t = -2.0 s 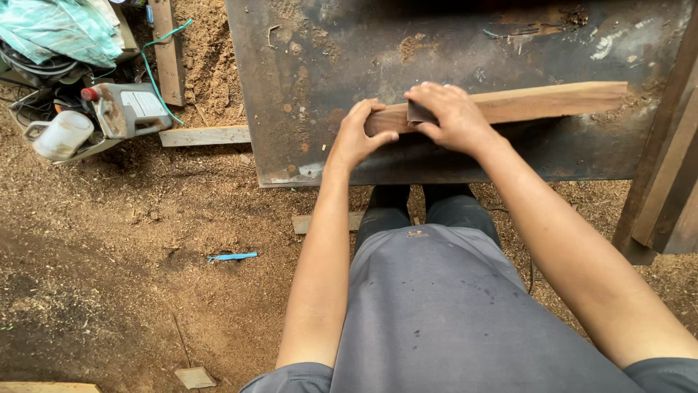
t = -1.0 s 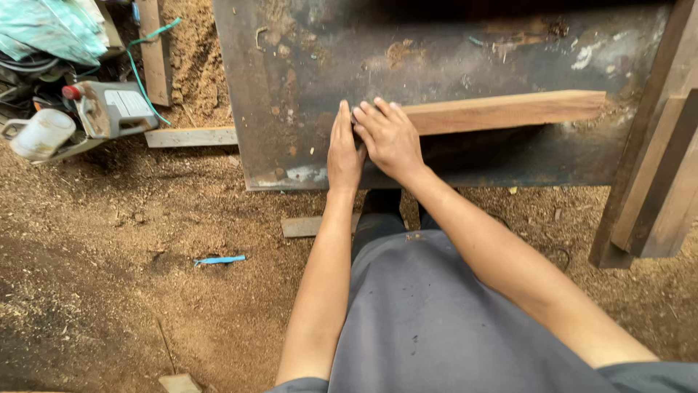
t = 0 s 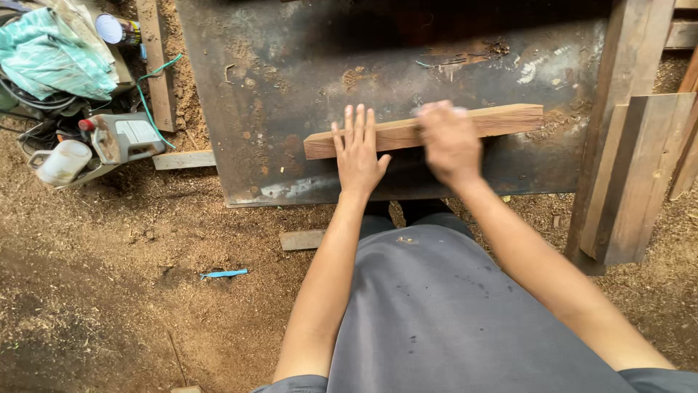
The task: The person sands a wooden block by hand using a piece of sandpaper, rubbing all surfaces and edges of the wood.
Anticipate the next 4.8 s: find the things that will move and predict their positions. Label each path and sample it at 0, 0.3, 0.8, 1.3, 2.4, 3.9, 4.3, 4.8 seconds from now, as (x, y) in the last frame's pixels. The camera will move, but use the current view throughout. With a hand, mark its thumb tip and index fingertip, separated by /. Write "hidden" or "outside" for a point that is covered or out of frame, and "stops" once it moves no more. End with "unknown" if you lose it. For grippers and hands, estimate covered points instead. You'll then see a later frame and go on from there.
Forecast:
long tapered wooden block: (420, 131) (424, 131) (410, 149) (411, 152) (413, 150) (422, 143) stops
dark piece of sandpaper: hidden (413, 118) (435, 137) (431, 151) (511, 134) (457, 150) (416, 163) (390, 169)
left hand: (387, 157)/(368, 110) (401, 142)/(404, 114) (380, 165)/(395, 138) (410, 165)/(417, 136) (416, 164)/(421, 138) (422, 166)/(429, 131) (381, 186)/(376, 133) (368, 184)/(363, 135)
right hand: (430, 130)/(423, 116) (413, 134)/(413, 114) (438, 154)/(434, 133) (426, 163)/(423, 147) (501, 135)/(501, 140) (440, 157)/(450, 159) (404, 165)/(413, 165) (392, 151)/(402, 155)

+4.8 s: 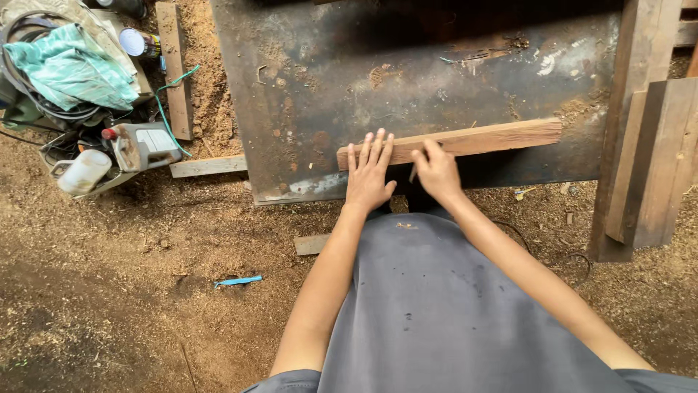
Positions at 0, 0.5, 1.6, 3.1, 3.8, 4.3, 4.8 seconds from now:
long tapered wooden block: (449, 143) (448, 146) (453, 144) (455, 146) (460, 147) (437, 144) (468, 145)
dark piece of sandpaper: (416, 169) (419, 158) (428, 136) (362, 155) (458, 146) (534, 131) (592, 117)
left hand: (393, 185)/(390, 136) (390, 191)/(393, 138) (389, 183)/(388, 134) (354, 174)/(343, 142) (393, 178)/(389, 132) (475, 165)/(488, 114) (543, 153)/(559, 120)
right hand: (418, 151)/(427, 154) (409, 158)/(419, 160) (422, 150)/(425, 144) (359, 173)/(352, 163) (447, 159)/(443, 148) (515, 147)/(517, 135) (591, 138)/(593, 135)

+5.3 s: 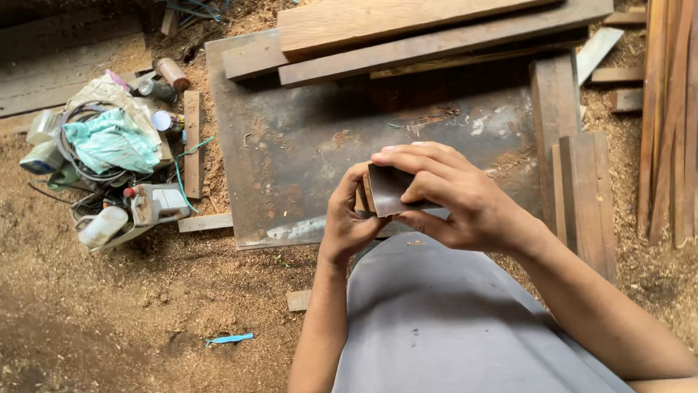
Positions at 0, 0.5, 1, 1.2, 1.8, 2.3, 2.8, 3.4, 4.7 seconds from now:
long tapered wooden block: (369, 194) (334, 214) (322, 219) (324, 214) (324, 219) (331, 210) (320, 208) (319, 213) (325, 209)
dark piece of sandpaper: (393, 190) (333, 217) (314, 220) (333, 208) (338, 223) (336, 230) (315, 220) (302, 216) (315, 215)
left hand: (405, 208)/(382, 162) (375, 217)/(345, 183) (367, 220)/(342, 192) (371, 227)/(335, 192) (372, 225)/(335, 194) (372, 219)/(340, 187) (358, 222)/(331, 183) (359, 216)/(328, 185) (359, 221)/(328, 185)
right hand: (400, 220)/(412, 198) (346, 245)/(358, 229) (334, 244)/(340, 236) (344, 240)/(356, 229) (350, 251)/(364, 235) (351, 256)/(348, 242) (317, 242)/(322, 236) (303, 238)/(308, 235) (311, 246)/(323, 232)

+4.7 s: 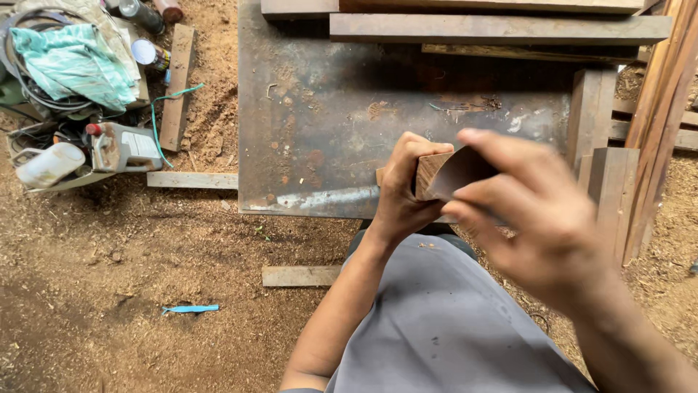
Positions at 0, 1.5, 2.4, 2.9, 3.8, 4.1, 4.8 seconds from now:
long tapered wooden block: (430, 177) (428, 169) (439, 185) (436, 186) (417, 181) (414, 197) (428, 197)
dark piece of sandpaper: (462, 175) (463, 130) (484, 154) (465, 152) (451, 177) (446, 194) (481, 200)
left hand: (468, 196)/(443, 152) (462, 185)/(442, 151) (478, 209)/(445, 170) (471, 202)/(441, 162) (467, 195)/(445, 162) (458, 198)/(438, 154) (467, 212)/(439, 171)
right hand: (449, 209)/(468, 195) (450, 171)/(465, 171) (472, 196)/(495, 190) (453, 190)/(478, 180) (428, 203)/(429, 157) (439, 235)/(418, 186) (468, 232)/(434, 154)

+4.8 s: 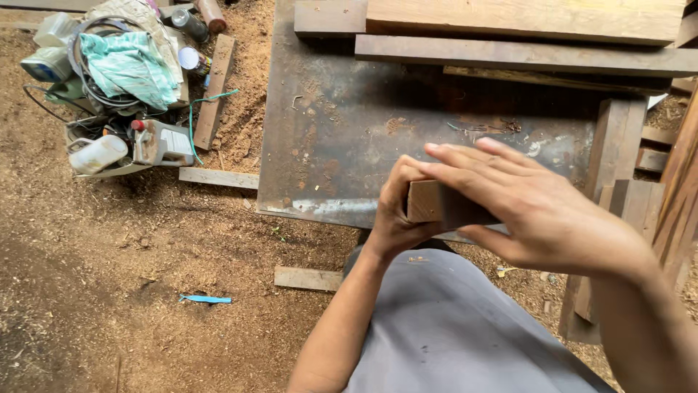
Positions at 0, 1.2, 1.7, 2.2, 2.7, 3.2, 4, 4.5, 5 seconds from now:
long tapered wooden block: (423, 202) (428, 202) (398, 193) hidden hidden hidden (417, 205) (441, 196) (446, 193)
dark piece of sandpaper: (465, 205) (476, 203) (420, 202) (421, 209) (429, 210) (412, 213) (438, 211) (503, 202) (516, 200)
left hand: (461, 218)/(433, 177) (455, 213)/(436, 176) (456, 230)/(436, 170) (450, 227)/(432, 171) (456, 224)/(437, 169) (448, 230)/(429, 175) (456, 222)/(438, 177) (464, 218)/(447, 175) (459, 218)/(442, 171)
right hand: (454, 236)/(419, 160) (457, 235)/(444, 147) (424, 236)/(414, 160) (421, 240)/(411, 167) (426, 241)/(417, 168) (415, 244)/(405, 171) (436, 243)/(427, 165) (479, 237)/(482, 154) (485, 234)/(496, 150)

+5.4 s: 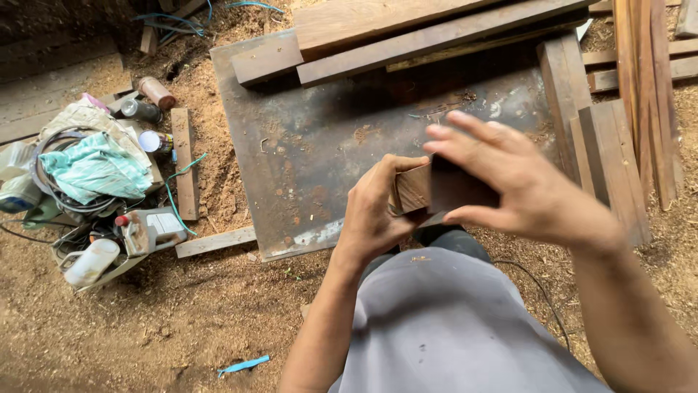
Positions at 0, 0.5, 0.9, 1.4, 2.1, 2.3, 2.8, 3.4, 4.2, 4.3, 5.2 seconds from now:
long tapered wooden block: (412, 189) (450, 163) (446, 181) (456, 184) (444, 183) (450, 175) (450, 177) (483, 168) (465, 174) (464, 174) (451, 175)
dark piece of sandpaper: (460, 186) (469, 161) (456, 182) (465, 182) (446, 186) (452, 178) (452, 185) (457, 181) (466, 174) (461, 182) (448, 168)
left hand: (437, 206)/(417, 160) (444, 184)/(437, 141) (447, 184)/(438, 150) (464, 198)/(455, 156) (459, 218)/(402, 171) (470, 215)/(410, 170) (478, 223)/(412, 173) (535, 188)/(451, 157) (461, 194)/(442, 164) (456, 192)/(441, 165) (449, 198)/(418, 176)
right hand: (448, 222)/(434, 144) (469, 204)/(455, 126) (464, 212)/(443, 144) (464, 215)/(438, 151) (442, 210)/(421, 153) (447, 207)/(422, 154) (449, 212)/(425, 154) (495, 171)/(445, 134) (497, 168)/(448, 141) (495, 180)/(446, 154) (465, 172)/(430, 143)

